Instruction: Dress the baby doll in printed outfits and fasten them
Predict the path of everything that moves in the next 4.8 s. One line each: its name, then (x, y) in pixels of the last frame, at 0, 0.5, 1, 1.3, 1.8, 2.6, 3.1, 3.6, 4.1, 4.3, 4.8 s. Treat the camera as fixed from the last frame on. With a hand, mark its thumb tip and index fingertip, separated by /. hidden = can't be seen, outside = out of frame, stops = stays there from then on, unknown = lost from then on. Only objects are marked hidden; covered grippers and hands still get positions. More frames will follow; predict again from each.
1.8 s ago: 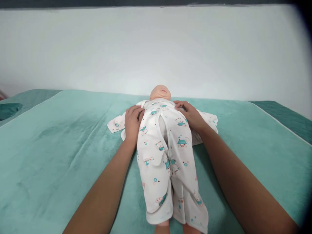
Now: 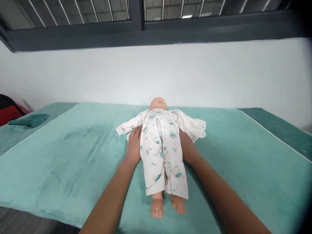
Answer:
white printed baby pants: (162, 150) (159, 147) (160, 149) (161, 150) (160, 147) (161, 155) (161, 158) (161, 156) (164, 158) (162, 158) (162, 154)
left hand: (148, 139)/(150, 130) (147, 155)/(151, 147) (140, 152)/(145, 148) (134, 157)/(139, 154) (137, 184)/(140, 186) (145, 211)/(143, 206) (132, 206)/(131, 221) (128, 191)/(128, 205) (128, 190)/(129, 202) (132, 180)/(134, 175) (150, 143)/(151, 136)
right hand: (173, 145)/(169, 134) (174, 149)/(170, 148) (184, 147)/(179, 148) (169, 190)/(161, 184) (161, 188)/(157, 192) (152, 210)/(150, 213) (168, 223)/(165, 225) (181, 198)/(176, 195) (191, 227)/(187, 228) (195, 211)/(193, 216) (175, 153)/(172, 150)

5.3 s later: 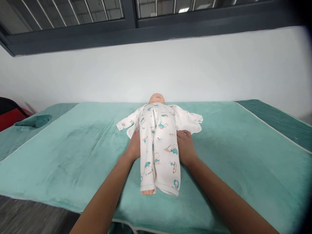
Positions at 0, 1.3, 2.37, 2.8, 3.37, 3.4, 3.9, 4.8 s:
white printed baby pants: (159, 144) (154, 153) stops
white printed baby shirt: (181, 119) (178, 124) (155, 124) (157, 120) (156, 117) (156, 117) (156, 118) (156, 120)
baby doll: (158, 127) (156, 134) stops
left hand: (151, 138)/(150, 130) (130, 138)/(132, 134) (133, 131)/(130, 129) (134, 124)/(136, 125) (147, 123)/(150, 124) (146, 123)/(148, 125) (141, 135)/(141, 142) (139, 147)/(138, 151)
right hand: (172, 140)/(170, 143) (191, 128)/(194, 129) (157, 110)/(155, 108) (158, 111)/(155, 108) (161, 112)/(158, 107) (162, 112)/(158, 107) (162, 112)/(160, 108) (176, 142)/(184, 143)

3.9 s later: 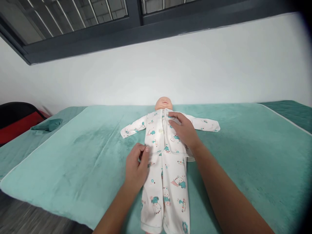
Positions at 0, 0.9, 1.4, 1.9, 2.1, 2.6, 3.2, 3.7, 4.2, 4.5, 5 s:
left hand: (147, 148)/(147, 157) (145, 159)/(144, 164) (141, 159)/(139, 158) (147, 123)/(150, 121) (157, 109)/(160, 111) (161, 110)/(161, 115) (160, 110)/(163, 112) (159, 109)/(160, 113) (160, 111)/(160, 112) (160, 112)/(158, 112) (162, 110)/(160, 110)
right hand: (172, 120)/(168, 115) (188, 156)/(199, 160) (195, 144)/(190, 149) (169, 118)/(171, 117) (163, 111)/(167, 113) (165, 107)/(164, 111) (163, 110)/(162, 114) (162, 112)/(163, 114) (161, 113)/(162, 113) (160, 113)/(161, 113) (162, 116)/(162, 114)

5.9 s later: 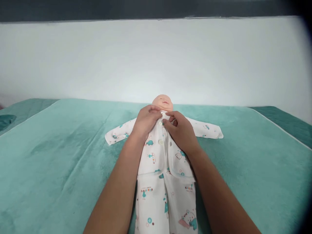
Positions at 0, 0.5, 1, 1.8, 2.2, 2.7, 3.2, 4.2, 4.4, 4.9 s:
left hand: (163, 115)/(162, 111) (164, 114)/(166, 114) (164, 115)/(164, 117) (158, 115)/(159, 116) (163, 122)/(162, 126) (165, 123)/(164, 126) (164, 124)/(164, 126) (167, 127)/(166, 124) (163, 129)/(166, 125) (161, 128)/(163, 123)
right hand: (166, 121)/(165, 116) (166, 120)/(164, 117) (166, 120)/(164, 121) (166, 124)/(167, 122) (171, 126)/(171, 129) (168, 123)/(168, 126) (168, 124)/(167, 125) (167, 132)/(166, 126) stops

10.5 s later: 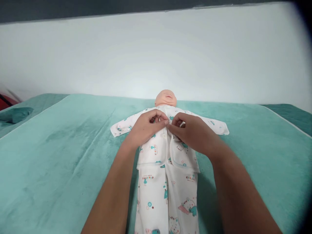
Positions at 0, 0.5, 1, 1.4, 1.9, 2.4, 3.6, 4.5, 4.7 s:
left hand: (168, 121)/(168, 123) (167, 125)/(167, 127) (166, 142)/(165, 143) (169, 136)/(167, 138) (171, 139)/(168, 139) (174, 136)/(167, 142) (170, 141)/(167, 141) (175, 138)/(167, 136) (175, 139)/(167, 137)
right hand: (170, 127)/(177, 131) (175, 136)/(180, 139) (177, 145)/(178, 146) (177, 146)/(174, 145) (179, 140)/(184, 149) (175, 133)/(179, 142) (174, 136)/(178, 144) (174, 136)/(176, 147) (174, 137)/(173, 145)

